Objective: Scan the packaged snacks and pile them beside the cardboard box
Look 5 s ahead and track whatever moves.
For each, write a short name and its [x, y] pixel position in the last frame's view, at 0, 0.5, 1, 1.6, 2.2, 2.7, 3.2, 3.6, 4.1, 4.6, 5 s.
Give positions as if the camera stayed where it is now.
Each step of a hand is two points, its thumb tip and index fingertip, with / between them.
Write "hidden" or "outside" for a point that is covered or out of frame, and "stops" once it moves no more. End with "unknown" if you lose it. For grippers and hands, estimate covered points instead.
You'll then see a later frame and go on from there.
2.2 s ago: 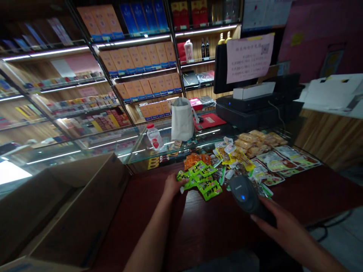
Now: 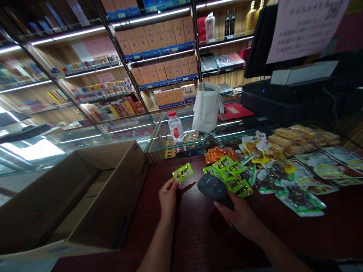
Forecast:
dark handheld barcode scanner: hidden [229, 193] [241, 196] [253, 193] [280, 183] [276, 185] [248, 183] [218, 186] [216, 190] stops
small green snack packet: [183, 173] [163, 173] [153, 169] stops
small green snack packet: hidden hidden hidden hidden [219, 166] [221, 163] [189, 170] [182, 172] [183, 172] [183, 173] [178, 173]
left hand: [179, 179]/[177, 176] [161, 179]/[160, 178] [149, 166]/[152, 166] [155, 169]/[156, 165] [220, 165]/[211, 165] [215, 161]/[210, 164] [184, 173]/[181, 172] [176, 176]/[175, 173] [177, 175]/[176, 173] [177, 176]/[176, 173] [172, 177]/[171, 175]

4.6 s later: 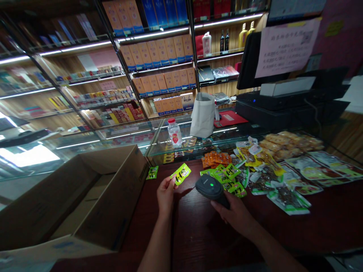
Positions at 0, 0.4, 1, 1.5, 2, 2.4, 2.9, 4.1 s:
dark handheld barcode scanner: [212, 190] [213, 191] [228, 195] [236, 194] [266, 184] [277, 186] [280, 185] [245, 199]
small green snack packet: [181, 175] [176, 175] [158, 171] [158, 172] [161, 170] stops
small green snack packet: hidden hidden hidden hidden hidden hidden [229, 171] [196, 173]
left hand: [175, 178]/[175, 176] [171, 179]/[170, 178] [153, 172]/[155, 172] [154, 171]/[157, 173] [213, 173]/[212, 173] [229, 173]/[221, 169] [228, 170]/[226, 172] [192, 180]/[188, 178]
right hand: [212, 202]/[210, 199] [213, 204]/[214, 203] [228, 208]/[231, 212] [236, 209]/[239, 212] [265, 194]/[266, 204] [275, 196]/[277, 206] [278, 196]/[279, 205] [246, 216]/[245, 216]

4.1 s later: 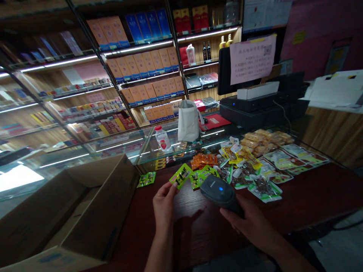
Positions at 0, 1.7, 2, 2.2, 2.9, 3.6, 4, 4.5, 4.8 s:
dark handheld barcode scanner: [221, 193] [228, 194] [233, 193] [235, 192] [258, 186] [257, 185] [255, 185] [247, 178] [244, 181]
small green snack packet: [181, 176] [142, 179] [144, 179] [147, 178] stops
small green snack packet: hidden hidden hidden hidden hidden [210, 173] [208, 172] [229, 196] [228, 201]
left hand: [176, 183]/[174, 182] [138, 179]/[139, 180] [138, 179]/[140, 179] [138, 187]/[140, 184] [213, 183]/[206, 174] [210, 182]/[205, 174] [208, 177]/[204, 173] [229, 209]/[219, 195] [229, 212]/[216, 192]
right hand: [220, 207]/[221, 209] [229, 207]/[228, 206] [233, 206]/[233, 204] [236, 204]/[235, 202] [255, 199]/[260, 207] [254, 197]/[259, 206] [255, 198]/[259, 207] [241, 191]/[245, 194] [238, 198]/[244, 198]

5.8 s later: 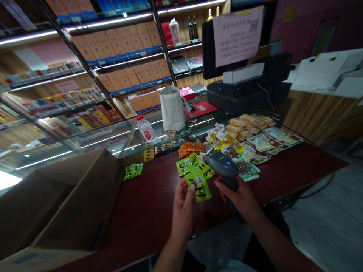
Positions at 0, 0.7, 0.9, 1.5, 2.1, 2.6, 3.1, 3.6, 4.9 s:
dark handheld barcode scanner: [225, 168] [228, 168] [228, 168] [217, 187] [210, 186] [214, 183] [217, 185] [229, 178] [255, 200]
small green snack packet: [198, 185] [206, 191] [203, 186] [180, 173] [178, 173] [130, 172] stops
left hand: [195, 185]/[193, 178] [199, 195]/[195, 196] [194, 191]/[192, 190] [173, 180]/[172, 177] [170, 181]/[169, 179] [126, 181]/[124, 179] [121, 173]/[124, 173] [138, 179]/[138, 177] [191, 258]/[175, 241]
right hand: [216, 182]/[219, 182] [217, 183]/[220, 181] [219, 182]/[222, 182] [215, 204]/[216, 201] [209, 200]/[209, 195] [212, 195]/[216, 197] [216, 198]/[219, 199] [226, 189]/[229, 191] [254, 218]/[255, 218]

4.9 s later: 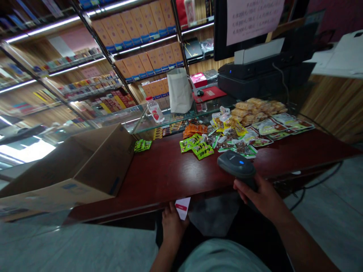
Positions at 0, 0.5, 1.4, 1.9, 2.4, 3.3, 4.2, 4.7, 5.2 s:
dark handheld barcode scanner: [238, 168] [238, 175] [237, 173] [233, 162] [229, 147] [210, 135] [209, 138] [212, 141] [202, 155]
small green snack packet: [202, 150] [202, 150] [202, 150] [202, 150] [202, 150] [199, 158] [194, 154] [196, 160] [173, 145]
smartphone with lit screen: [182, 209] [183, 222] [179, 211] hidden hidden hidden hidden hidden hidden
left hand: [184, 215]/[172, 202] [181, 243]/[167, 218] [180, 221]/[166, 205] [185, 195]/[179, 187] unknown
right hand: [234, 180]/[236, 183] [233, 188]/[236, 191] [232, 186]/[236, 189] [228, 171]/[231, 175] [224, 154]/[228, 161] [203, 143]/[207, 144] [197, 148]/[202, 149] [200, 152]/[206, 152] [197, 165]/[200, 164]

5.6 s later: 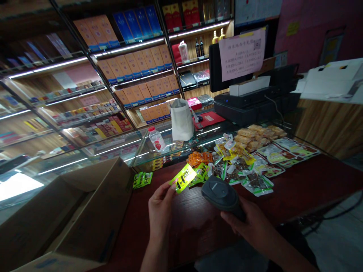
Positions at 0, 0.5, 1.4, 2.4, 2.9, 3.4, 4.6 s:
dark handheld barcode scanner: [223, 196] [225, 196] [228, 197] [231, 197] [232, 197] [237, 192] [236, 177]
small green snack packet: [183, 178] [162, 186] [136, 195] [136, 176] [137, 177] [140, 176] [140, 174]
left hand: [176, 185]/[174, 181] [158, 195]/[155, 195] [134, 207]/[129, 200] [132, 174]/[134, 174] [129, 180]/[133, 179] [140, 184]/[141, 181] [205, 187]/[199, 187]
right hand: [220, 213]/[219, 206] [222, 210]/[224, 208] [226, 211]/[228, 210] [229, 211]/[227, 203] [231, 210]/[230, 205] [234, 205]/[234, 201] [230, 189]/[233, 188]

